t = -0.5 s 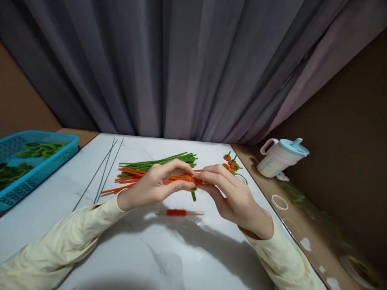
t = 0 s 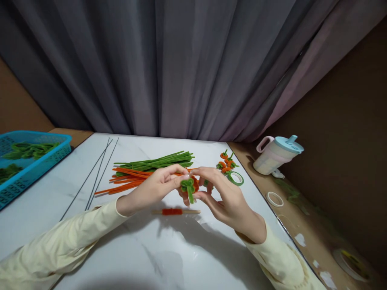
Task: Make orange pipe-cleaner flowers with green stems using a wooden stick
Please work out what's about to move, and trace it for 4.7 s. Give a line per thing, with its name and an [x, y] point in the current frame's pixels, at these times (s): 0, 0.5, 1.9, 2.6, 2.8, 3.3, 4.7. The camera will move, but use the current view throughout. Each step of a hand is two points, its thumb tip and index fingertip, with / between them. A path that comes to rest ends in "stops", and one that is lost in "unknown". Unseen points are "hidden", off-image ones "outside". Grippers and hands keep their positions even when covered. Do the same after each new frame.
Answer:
orange pipe-cleaner flower with green stem: [190, 186] [192, 186] [189, 182] [193, 202] [192, 203] [184, 199] [188, 198]
left hand: [192, 175]/[193, 181] [193, 178]/[194, 186] [188, 172]/[187, 184] [195, 201]/[186, 208] [190, 204]/[188, 206] [185, 202]/[191, 199] [184, 199]/[178, 210]
right hand: [196, 194]/[192, 177] [195, 190]/[195, 179] [196, 184]/[194, 185] [176, 221]/[176, 168] [175, 210]/[174, 170] [172, 204]/[179, 164] [171, 199]/[167, 181]

